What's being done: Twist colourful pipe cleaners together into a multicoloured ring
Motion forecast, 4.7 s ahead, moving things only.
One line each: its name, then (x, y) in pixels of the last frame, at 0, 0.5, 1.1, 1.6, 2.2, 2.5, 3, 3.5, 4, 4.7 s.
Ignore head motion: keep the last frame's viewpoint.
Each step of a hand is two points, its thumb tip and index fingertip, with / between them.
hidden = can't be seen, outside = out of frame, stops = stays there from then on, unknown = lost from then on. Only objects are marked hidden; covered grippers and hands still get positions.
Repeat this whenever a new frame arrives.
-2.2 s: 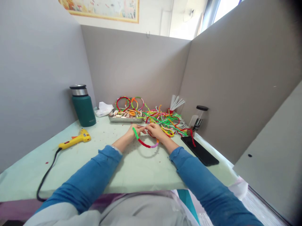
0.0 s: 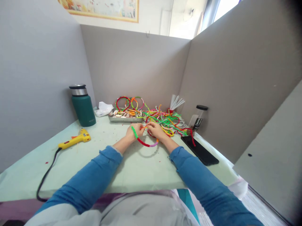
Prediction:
multicoloured pipe cleaner ring: (146, 145) (147, 144) (147, 142) (147, 143) (148, 143) (150, 148) (148, 156) (146, 153) stops
right hand: (148, 127)/(146, 127) (147, 128)/(145, 129) (146, 130)/(145, 131) (146, 131)/(145, 133) (145, 131)/(147, 134) (145, 133)/(147, 136) (145, 134)/(146, 136) (146, 131)/(147, 133) stops

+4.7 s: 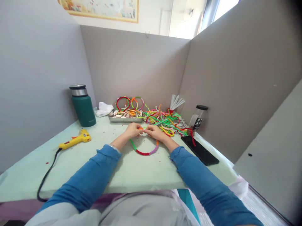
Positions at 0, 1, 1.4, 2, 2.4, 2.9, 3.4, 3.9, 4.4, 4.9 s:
multicoloured pipe cleaner ring: (145, 154) (146, 155) (147, 154) (146, 150) (146, 146) stops
left hand: (145, 131)/(143, 133) (143, 131)/(144, 131) (146, 128)/(145, 131) (146, 128)/(145, 126) (146, 127)/(144, 127) (146, 127)/(144, 130) (146, 127)/(143, 132) (146, 128)/(143, 129) stops

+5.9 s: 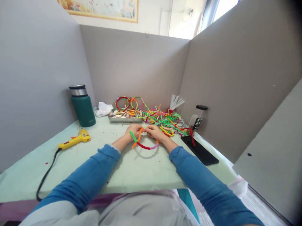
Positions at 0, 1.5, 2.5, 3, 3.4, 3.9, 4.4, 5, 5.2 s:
multicoloured pipe cleaner ring: (145, 148) (144, 156) (145, 154) stops

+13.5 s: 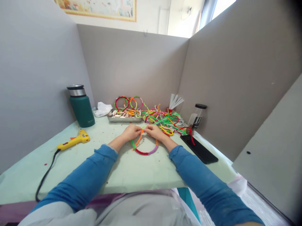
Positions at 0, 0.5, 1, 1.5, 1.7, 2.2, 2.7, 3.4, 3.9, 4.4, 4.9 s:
left hand: (142, 132)/(141, 135) (146, 131)/(141, 136) (147, 130)/(143, 135) (144, 129)/(142, 134) (144, 128)/(142, 133) (143, 129)/(141, 132) (143, 127)/(140, 133) (142, 129)/(143, 128) (143, 129)/(143, 128) (143, 130)/(143, 130) (143, 130)/(141, 134)

